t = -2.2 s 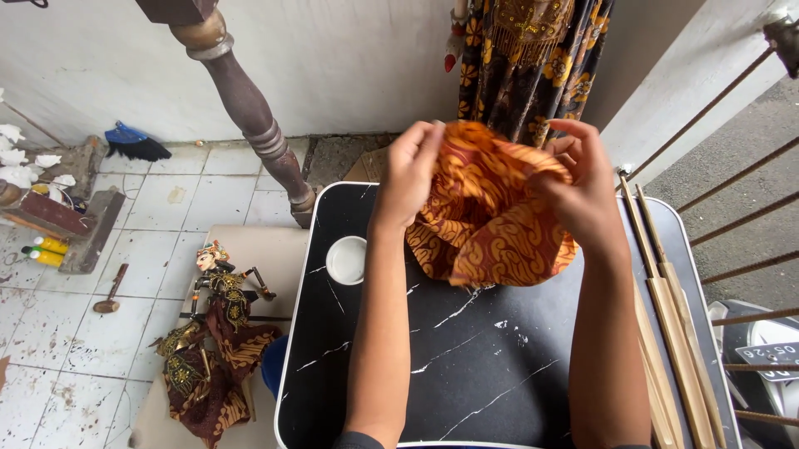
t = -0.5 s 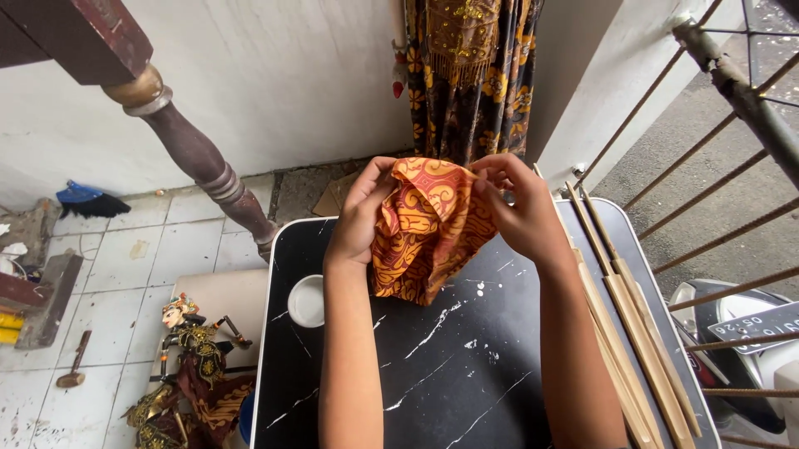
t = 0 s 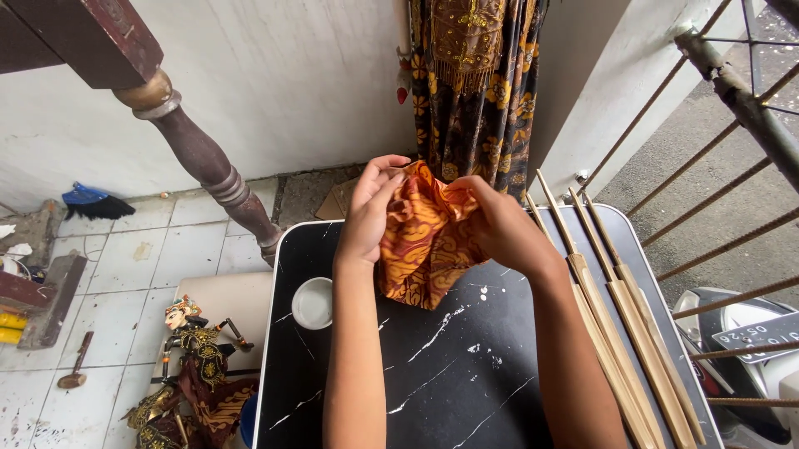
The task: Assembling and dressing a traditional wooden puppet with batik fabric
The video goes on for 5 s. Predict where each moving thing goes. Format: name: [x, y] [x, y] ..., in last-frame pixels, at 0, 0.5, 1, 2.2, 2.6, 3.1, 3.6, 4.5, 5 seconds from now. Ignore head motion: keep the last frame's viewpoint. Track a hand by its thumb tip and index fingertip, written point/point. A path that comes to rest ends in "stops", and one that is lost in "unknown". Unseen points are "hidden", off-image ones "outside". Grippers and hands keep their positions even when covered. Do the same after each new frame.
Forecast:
orange and maroon batik cloth: [427, 231] [450, 232] [438, 228] [448, 230] [451, 238] [462, 243] [434, 226] [450, 228] [468, 248]
left hand: [399, 176]/[404, 162] [452, 229]/[441, 179] [410, 171]/[428, 181] [388, 184]/[399, 170] [420, 181]/[412, 158] [464, 198]/[457, 226] [419, 173]/[441, 187] [399, 187]/[394, 174] [480, 233]/[479, 192]
right hand: [475, 221]/[452, 186] [502, 169]/[479, 172] [476, 199]/[477, 171] [524, 170]/[509, 165] [507, 174]/[500, 161] [499, 174]/[505, 144] [440, 246]/[462, 193] [520, 173]/[510, 159] [498, 175]/[488, 186]

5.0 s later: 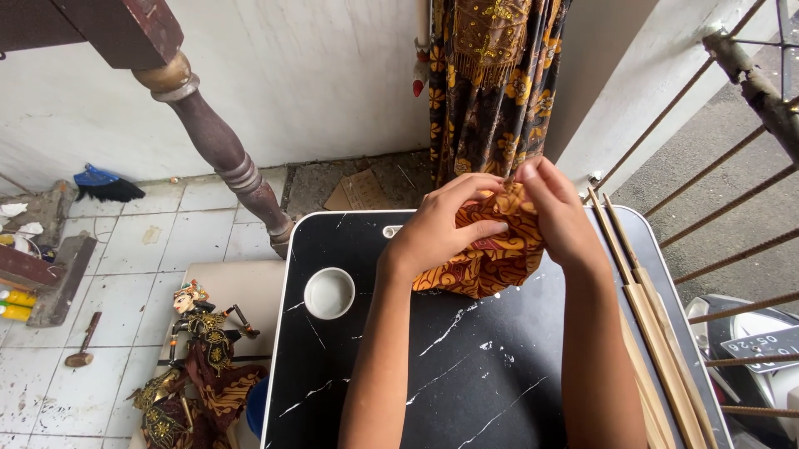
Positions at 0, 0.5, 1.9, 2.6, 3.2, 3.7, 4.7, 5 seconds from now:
orange and maroon batik cloth: [489, 243] [464, 234] [474, 221] [448, 201] [459, 206] [477, 233] [499, 247] [486, 241]
left hand: [505, 228]/[506, 186] [448, 162]/[452, 180] [438, 171]/[447, 184] [396, 156]/[396, 149] [428, 172]/[413, 153] [463, 173]/[470, 180] [486, 214]/[472, 163] [467, 177]/[478, 180]
right hand: [524, 170]/[512, 181] [479, 238]/[496, 183] [523, 177]/[512, 193] [486, 220]/[515, 186] [525, 171]/[515, 185] [526, 169]/[528, 155] [553, 165]/[524, 162] [503, 197]/[524, 150]

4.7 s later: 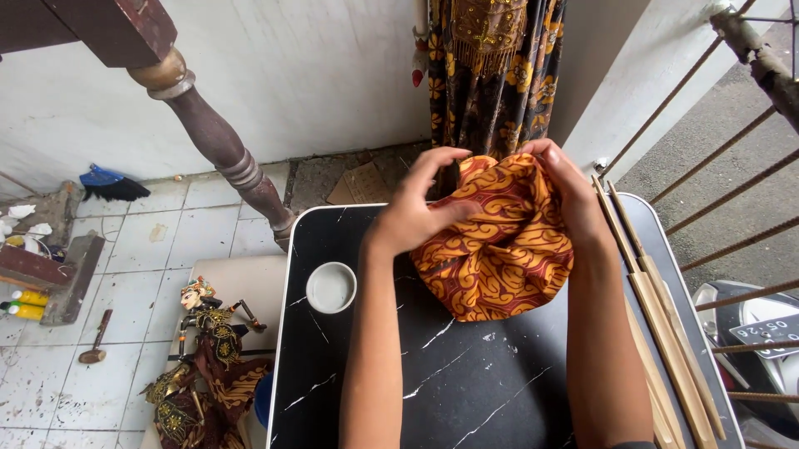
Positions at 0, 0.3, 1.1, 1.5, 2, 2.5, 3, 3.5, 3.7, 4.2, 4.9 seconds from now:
orange and maroon batik cloth: [497, 239] [483, 234] [489, 225] [482, 218] [469, 207] [473, 215] [473, 191] [467, 205] [464, 207] [478, 208] [474, 217]
left hand: [482, 207]/[466, 155] [463, 169]/[474, 172] [444, 185]/[452, 156] [452, 166]/[458, 170] [417, 145]/[429, 151] [406, 142]/[415, 148] [435, 153]/[414, 139] [439, 159]/[443, 189] [415, 165]/[424, 165] [422, 174]/[419, 164] [432, 161]/[441, 167]
right hand: [551, 154]/[522, 152] [499, 189]/[520, 139] [522, 173]/[523, 155] [485, 197]/[514, 142] [531, 182]/[521, 162] [496, 202]/[504, 156] [525, 164]/[511, 149] [489, 199]/[502, 159] [520, 196]/[500, 166] [535, 178]/[525, 144] [487, 192]/[499, 152]

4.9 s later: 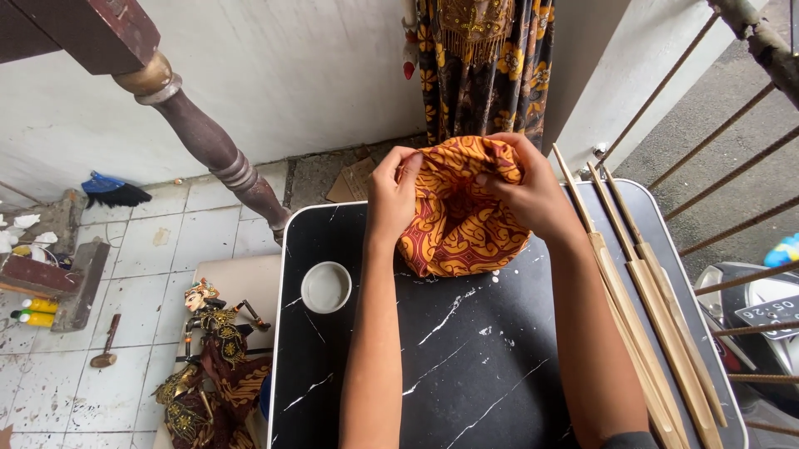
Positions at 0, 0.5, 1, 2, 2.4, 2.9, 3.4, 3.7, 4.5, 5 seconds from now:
orange and maroon batik cloth: [462, 208] [449, 192] [461, 189] [461, 216] [466, 208] [461, 206] [463, 222] [459, 221] [457, 194] [478, 204]
left hand: [416, 153]/[426, 159] [364, 141]/[398, 143] [402, 157]/[412, 148] [451, 179]/[432, 151] [441, 179]/[429, 164] [406, 152]/[421, 154] [416, 153]/[424, 150] [399, 161]/[403, 157] [399, 147]/[411, 138] [416, 165]/[426, 159]
right hand: [474, 183]/[484, 141] [485, 174]/[482, 161] [502, 156]/[499, 148] [470, 195]/[484, 145] [500, 161]/[495, 148] [499, 174]/[495, 154] [504, 166]/[506, 134] [474, 181]/[488, 137] [494, 175]/[485, 148] [522, 149]/[515, 123]

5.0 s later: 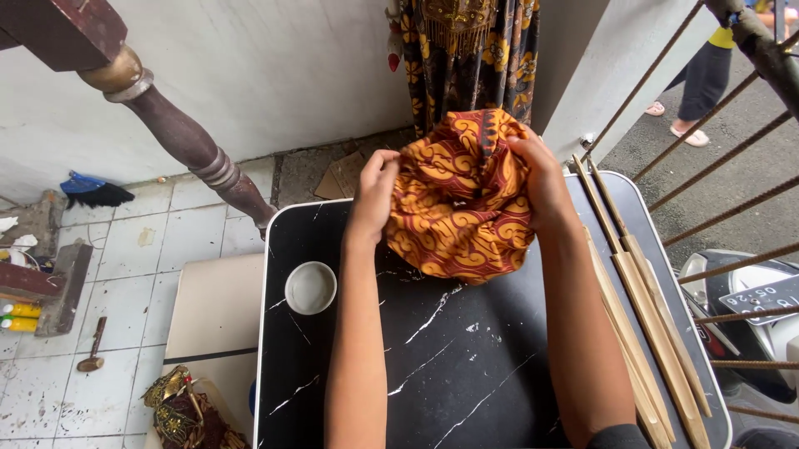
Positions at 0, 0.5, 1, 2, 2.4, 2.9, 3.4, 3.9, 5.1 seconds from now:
orange and maroon batik cloth: [462, 200] [463, 211] [441, 183] [454, 218] [437, 184] [450, 204] [436, 191] [454, 180] [442, 187]
left hand: [398, 161]/[408, 154] [437, 168]/[437, 146] [386, 151]/[390, 140] [433, 160]/[432, 164] [380, 144]/[384, 148] [396, 161]/[391, 145] [420, 157]/[408, 140] [431, 197]/[393, 127] [392, 156]/[367, 149]
right hand: [504, 143]/[497, 116] [491, 136]/[496, 115] [464, 177]/[467, 132] [448, 183]/[467, 126] [484, 164]/[475, 143] [505, 159]/[498, 136] [435, 211]/[460, 113] [470, 169]/[471, 144] [460, 184]/[456, 158]

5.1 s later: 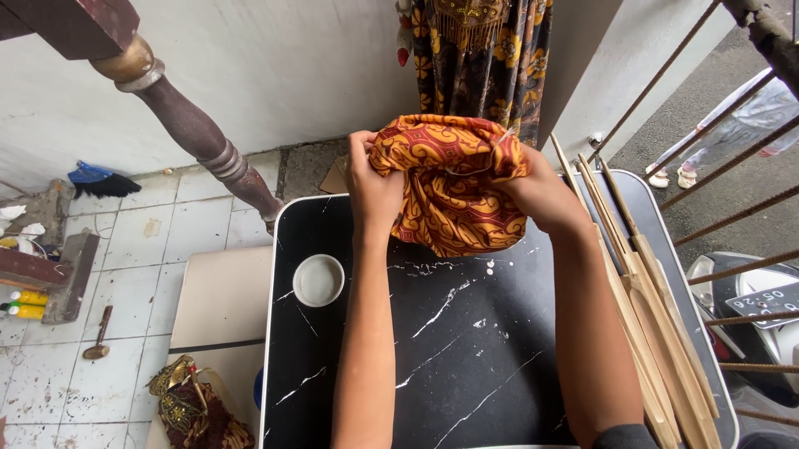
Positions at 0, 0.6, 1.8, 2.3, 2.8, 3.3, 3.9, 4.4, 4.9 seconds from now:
orange and maroon batik cloth: [454, 182] [459, 181] [474, 183] [477, 176] [462, 176] [457, 246] [451, 256] [455, 240] [448, 222]
left hand: [404, 150]/[380, 142] [415, 153]/[391, 127] [427, 211]/[431, 131] [443, 184]/[424, 134] [426, 166]/[423, 137] [439, 224]/[440, 193] [435, 214]/[442, 196] [453, 178]/[445, 157] [383, 141]/[367, 140]
right hand: [473, 179]/[469, 153] [480, 175]/[478, 146] [500, 146]/[507, 116] [505, 160]/[521, 116] [519, 206]/[493, 155] [477, 253]/[475, 253] [466, 247]/[450, 239] [461, 220]/[456, 220] [463, 216]/[463, 216]

